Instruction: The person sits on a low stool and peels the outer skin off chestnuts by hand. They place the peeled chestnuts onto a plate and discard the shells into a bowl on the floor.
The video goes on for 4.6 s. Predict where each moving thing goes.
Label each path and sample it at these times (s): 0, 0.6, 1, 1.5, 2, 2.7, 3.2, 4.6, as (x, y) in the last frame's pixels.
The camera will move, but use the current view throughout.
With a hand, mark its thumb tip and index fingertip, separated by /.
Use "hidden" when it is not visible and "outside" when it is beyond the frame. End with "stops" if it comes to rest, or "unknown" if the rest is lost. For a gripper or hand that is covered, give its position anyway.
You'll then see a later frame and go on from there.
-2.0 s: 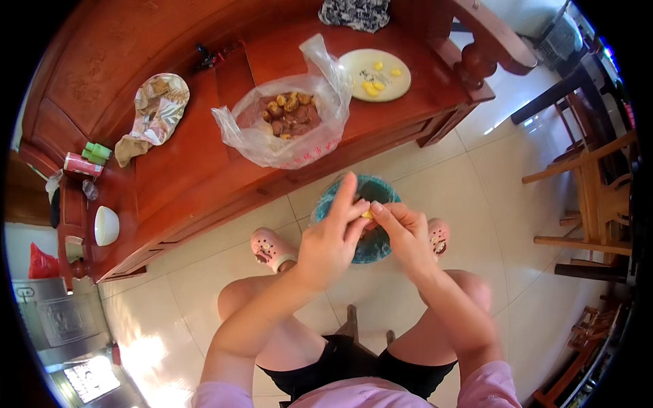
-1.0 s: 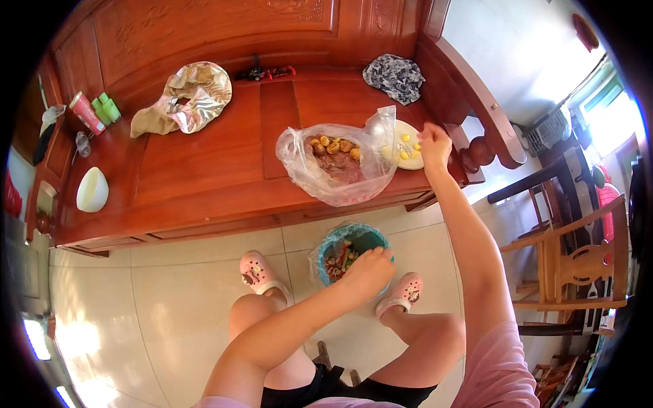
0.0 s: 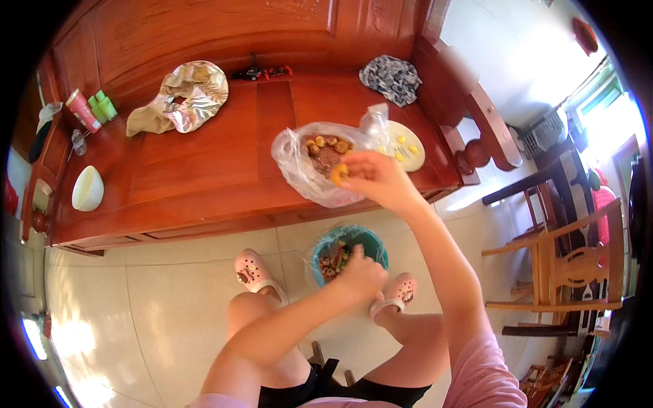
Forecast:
large round chestnut: (340, 174) (375, 253) (372, 249) (383, 249) (383, 252) (380, 250) (383, 250) (372, 223)
left hand: (376, 290)/(367, 283) (377, 267)/(376, 246) (375, 266)/(375, 243) (387, 265)/(391, 238) (376, 263)/(392, 237) (379, 262)/(388, 235) (381, 261)/(391, 237) (368, 219)/(374, 211)
right hand: (346, 184)/(344, 162) (379, 262)/(381, 241) (392, 255)/(389, 243) (389, 252)/(382, 250) (386, 265)/(390, 263) (396, 253)/(388, 250) (388, 257)/(385, 254) (391, 249)/(391, 241)

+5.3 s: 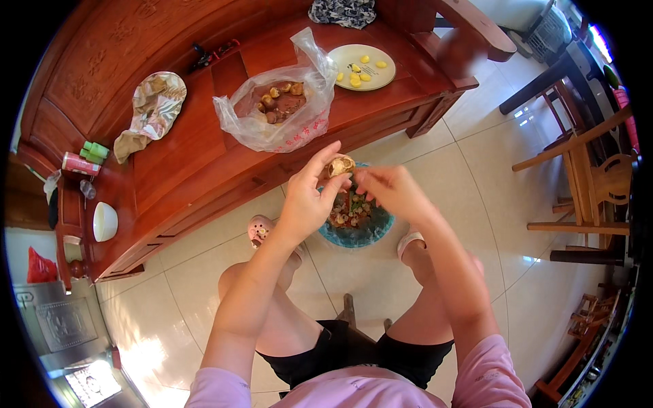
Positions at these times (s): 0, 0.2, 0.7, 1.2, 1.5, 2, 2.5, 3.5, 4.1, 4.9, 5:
large round chestnut: (341, 166) (346, 171) (351, 180) (357, 189) (343, 178) (343, 179) (349, 176) (343, 173) (352, 179) (342, 175) (342, 174)
left hand: (343, 176)/(341, 146) (343, 180)/(345, 151) (341, 197)/(359, 173) (351, 196)/(357, 172) (335, 175)/(348, 160) (343, 184)/(347, 160) (355, 189)/(345, 163) (339, 182)/(345, 160) (347, 184)/(356, 165) (354, 188)/(343, 154) (353, 189)/(345, 157)
right hand: (359, 181)/(356, 180) (354, 173)/(345, 174) (363, 186)/(367, 185) (370, 188)/(365, 184) (367, 184)/(351, 181) (360, 200)/(355, 191) (355, 179)/(345, 173) (368, 180)/(357, 177) (368, 172)/(359, 165) (365, 200)/(366, 206) (368, 185)/(367, 189)

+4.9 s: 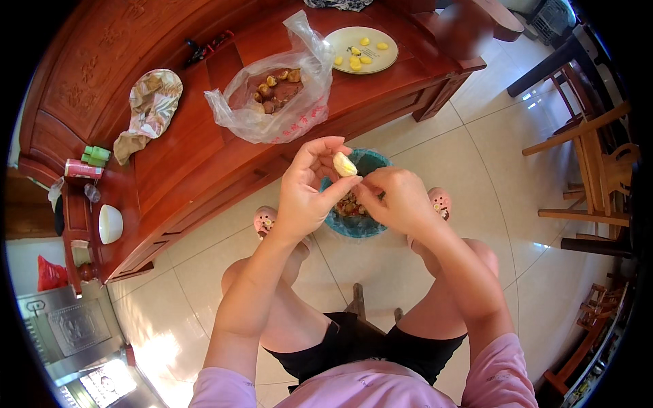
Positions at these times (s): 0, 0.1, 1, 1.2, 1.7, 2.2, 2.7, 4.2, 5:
large round chestnut: (345, 165) (345, 164) (358, 179) (358, 176) (350, 165) (350, 166) (356, 166) (359, 174) (358, 175)
left hand: (358, 179)/(345, 143) (357, 180)/(347, 146) (358, 194)/(369, 160) (361, 194)/(368, 156) (350, 182)/(352, 146) (355, 181)/(357, 150) (359, 182)/(358, 150) (352, 183)/(356, 153) (356, 185)/(358, 159)
right hand: (371, 190)/(372, 197) (374, 174)/(373, 179) (372, 174)/(371, 178) (375, 172)/(369, 174) (378, 174)/(375, 175) (366, 172)/(361, 167) (371, 170)/(372, 168) (379, 166)/(383, 162) (377, 167)/(382, 163)

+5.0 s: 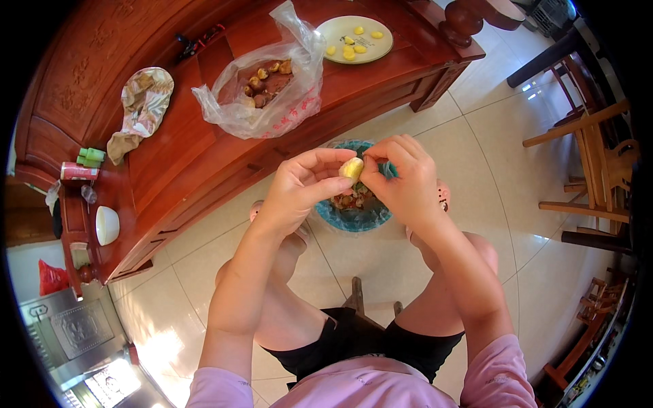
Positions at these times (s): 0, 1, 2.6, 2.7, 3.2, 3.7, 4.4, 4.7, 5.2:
large round chestnut: (351, 169) (348, 181) (343, 160) (344, 161) (349, 164) (343, 159) (347, 162) (343, 161) (336, 154)
left hand: (349, 180)/(351, 153) (333, 185)/(344, 142) (342, 172)/(344, 145) (343, 174)/(347, 147) (348, 177)/(348, 146) (343, 170)/(344, 147) (345, 174)/(348, 151) (338, 173)/(338, 144) (330, 161)/(333, 139)
right hand: (371, 161)/(376, 156) (377, 170)/(369, 163) (365, 167)/(366, 158) (364, 169)/(366, 160) (366, 168)/(370, 163) (365, 166)/(365, 155) (373, 165)/(372, 164) (371, 166)/(370, 169) (369, 162)/(362, 157)

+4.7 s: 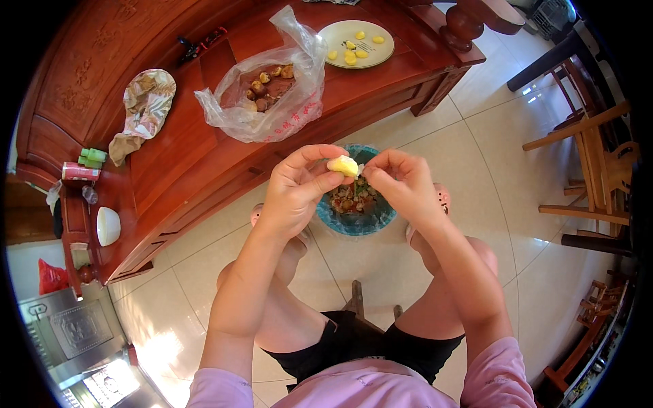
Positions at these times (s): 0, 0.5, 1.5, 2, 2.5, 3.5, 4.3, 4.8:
large round chestnut: (344, 166) (337, 159) (350, 162) (348, 167) (340, 158) (343, 161) (346, 166) (327, 151)
left hand: (338, 178)/(338, 150) (331, 166)/(334, 144) (348, 171)/(345, 153) (342, 171)/(346, 150) (325, 154)/(341, 142) (339, 162)/(338, 155) (335, 163)/(345, 144) (316, 149)/(323, 141)
right hand: (371, 170)/(370, 174) (369, 167)/(363, 162) (367, 171)/(368, 165) (372, 166)/(375, 159) (378, 162)/(377, 161) (361, 173)/(363, 165) (378, 163)/(382, 158) (376, 170)/(379, 171)

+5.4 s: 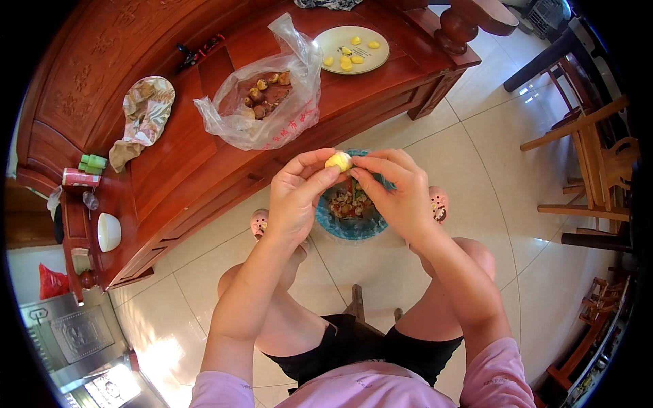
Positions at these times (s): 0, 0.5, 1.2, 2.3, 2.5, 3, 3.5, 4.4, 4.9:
large round chestnut: (339, 162) (342, 168) (342, 170) (346, 169) (349, 171) (344, 166) (345, 169) (341, 171) (318, 157)
left hand: (334, 169)/(334, 151) (337, 176)/(338, 156) (339, 180)/(339, 156) (345, 184)/(341, 151) (343, 181)/(334, 139) (338, 175)/(327, 135) (344, 183)/(339, 146) (336, 178)/(326, 137) (311, 158)/(307, 135)
right hand: (360, 174)/(361, 162) (364, 177)/(363, 167) (363, 176)/(364, 168) (369, 173)/(374, 170) (374, 169)/(380, 166) (370, 170)/(370, 160) (364, 177)/(367, 170) (376, 170)/(380, 167) (367, 180)/(374, 176)

